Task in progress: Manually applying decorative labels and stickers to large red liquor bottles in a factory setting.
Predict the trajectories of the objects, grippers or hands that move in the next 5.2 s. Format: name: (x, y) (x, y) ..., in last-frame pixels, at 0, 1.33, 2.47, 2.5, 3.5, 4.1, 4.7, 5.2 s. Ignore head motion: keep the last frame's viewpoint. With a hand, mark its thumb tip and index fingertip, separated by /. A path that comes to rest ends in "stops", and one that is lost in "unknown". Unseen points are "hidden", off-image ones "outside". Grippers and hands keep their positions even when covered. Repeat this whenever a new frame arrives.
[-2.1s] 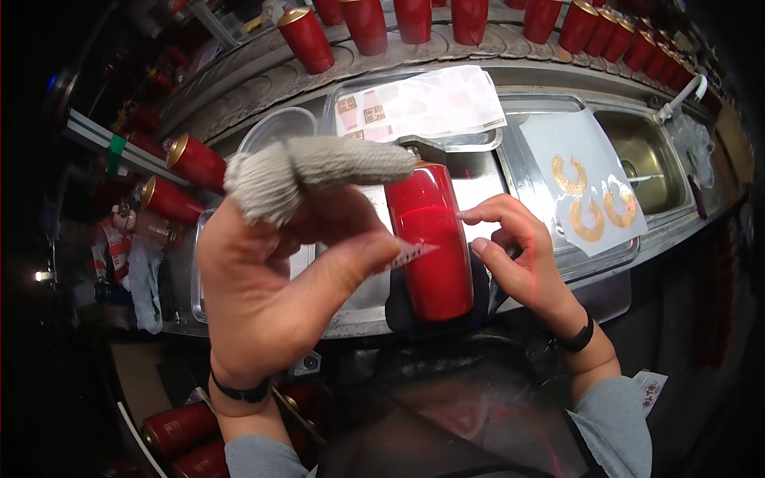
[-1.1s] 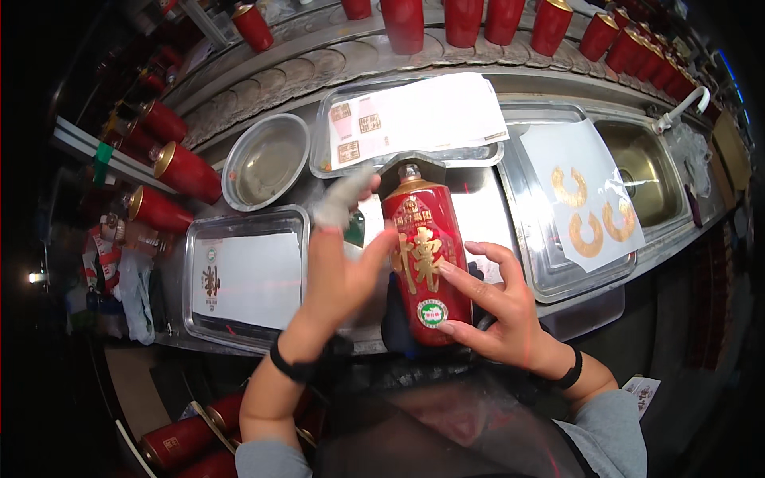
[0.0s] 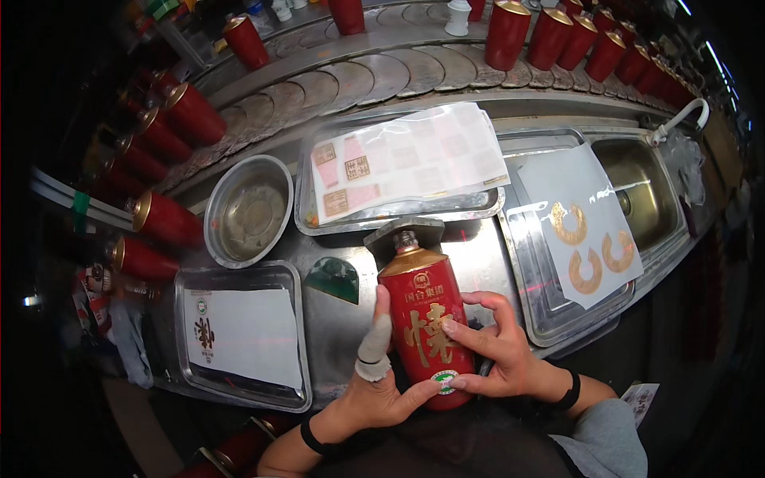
large red liquor bottle: (428, 325) (422, 336) stops
dark blue squeegee card: (484, 364) (482, 362) (490, 359) (492, 357) (485, 358) (488, 360) (488, 360) (537, 303)
left hand: (439, 382)/(392, 298) (441, 377)/(422, 319) unknown
right hand: (450, 380)/(444, 326) (451, 368)/(443, 314) (455, 368)/(442, 313) (456, 366)/(443, 311) (452, 362)/(440, 304) (457, 368)/(439, 325) (456, 372)/(439, 323) (529, 257)/(511, 240)

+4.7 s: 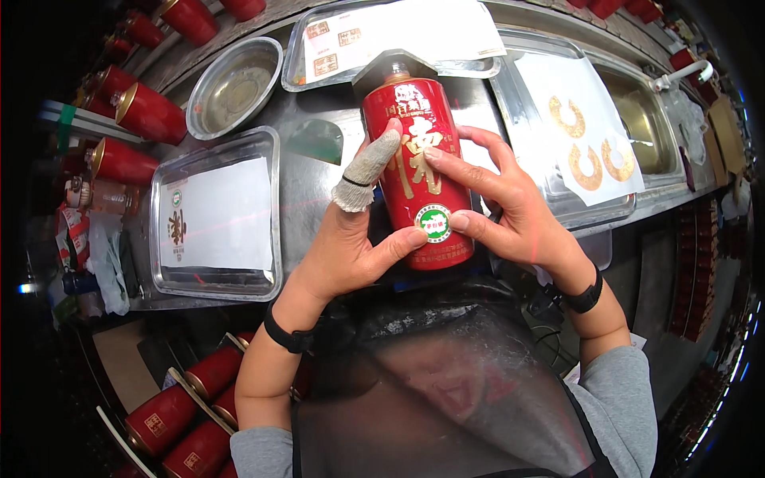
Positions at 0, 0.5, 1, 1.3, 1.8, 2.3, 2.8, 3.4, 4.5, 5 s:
large gold calligraphy decal with green seal: (420, 161) (416, 162) (416, 162) (416, 162) (416, 162) (416, 162) (416, 162) (419, 161) (428, 148) (441, 159)
dark blue squeegee card: (491, 212) (540, 175) (440, 143) (424, 148) (423, 166) (391, 272) (435, 285) (490, 150) (395, 162) (439, 275)
left hand: (426, 240)/(395, 134) (435, 251)/(362, 133) (445, 272)/(377, 154) (446, 268)/(372, 153) (423, 258)/(348, 151) (353, 236)/(297, 164) (402, 254)/(347, 167) (430, 272)/(402, 168) (430, 274)/(378, 174) (432, 271)/(386, 176)
right hand: (453, 228)/(433, 160) (529, 121)/(509, 108) (433, 143)/(418, 111) (417, 134)/(400, 98) (446, 194)/(437, 188) (408, 290)/(391, 284) (446, 301)/(436, 300) (478, 137)/(494, 130) (422, 192)/(398, 169) (451, 280)/(442, 274)

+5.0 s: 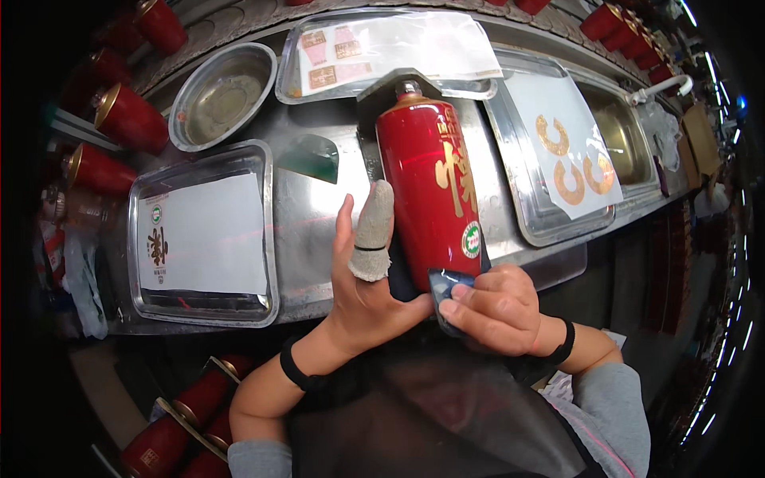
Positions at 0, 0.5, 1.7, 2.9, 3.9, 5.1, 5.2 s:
large gold calligraphy decal with green seal: (455, 182) (465, 183) (436, 186) hidden hidden hidden hidden
dark blue squeegee card: (449, 294) (458, 298) (499, 236) (434, 77) (447, 46) (492, 183) (496, 169)
small square gold character decal: (347, 48) (347, 48) (347, 48) (347, 48) (406, 33) (437, 158) (435, 155)
left hand: (435, 289)/(395, 197) (436, 284)/(403, 197) (447, 278)/(384, 180) (438, 300)/(454, 213) (434, 305)/(452, 226) (445, 199)/(363, 126) (443, 203)/(370, 127)
right hand: (459, 298)/(455, 294) (466, 314)/(468, 310) (496, 235)/(508, 234) (404, 53)/(376, 46) (417, 30)/(422, 15) (450, 147)/(447, 129) (459, 126)/(456, 110)

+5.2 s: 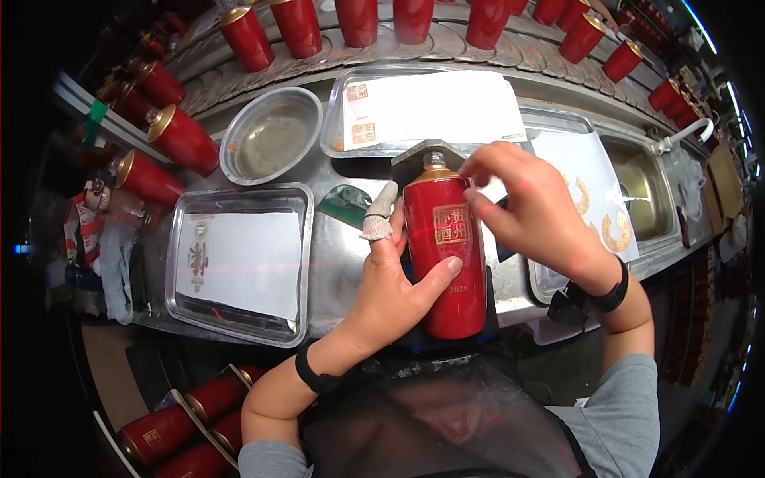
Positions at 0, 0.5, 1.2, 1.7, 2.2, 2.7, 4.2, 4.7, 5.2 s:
dark blue squeegee card: (504, 239) (493, 263) (492, 271) (484, 268) (489, 274) (488, 275) (518, 265) (495, 276) (466, 311)
right hand: (476, 199)/(475, 183) (455, 231)/(481, 208) (454, 237)/(479, 211) (447, 217)/(480, 210) (461, 232)/(480, 212) (459, 232)/(479, 211) (502, 210)/(508, 205) (489, 276)/(496, 253) (477, 294)/(467, 283)

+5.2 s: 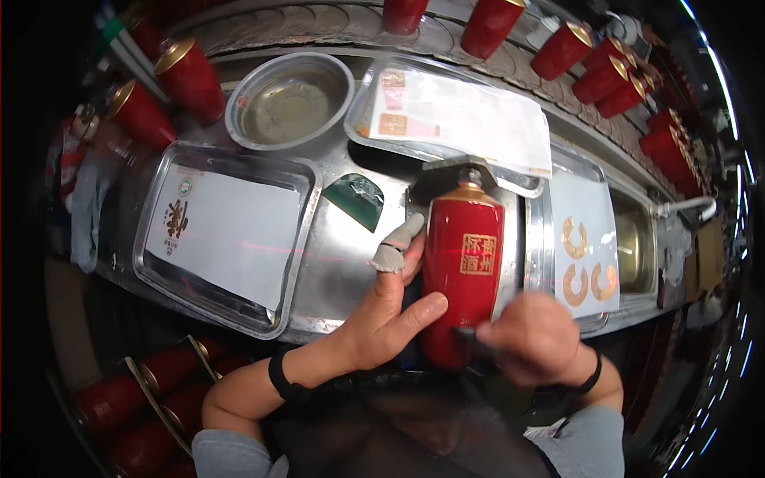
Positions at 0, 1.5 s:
left hand: (443, 304)/(414, 222) (456, 292)/(459, 235)
right hand: (487, 324)/(484, 314) (469, 335)/(480, 320)

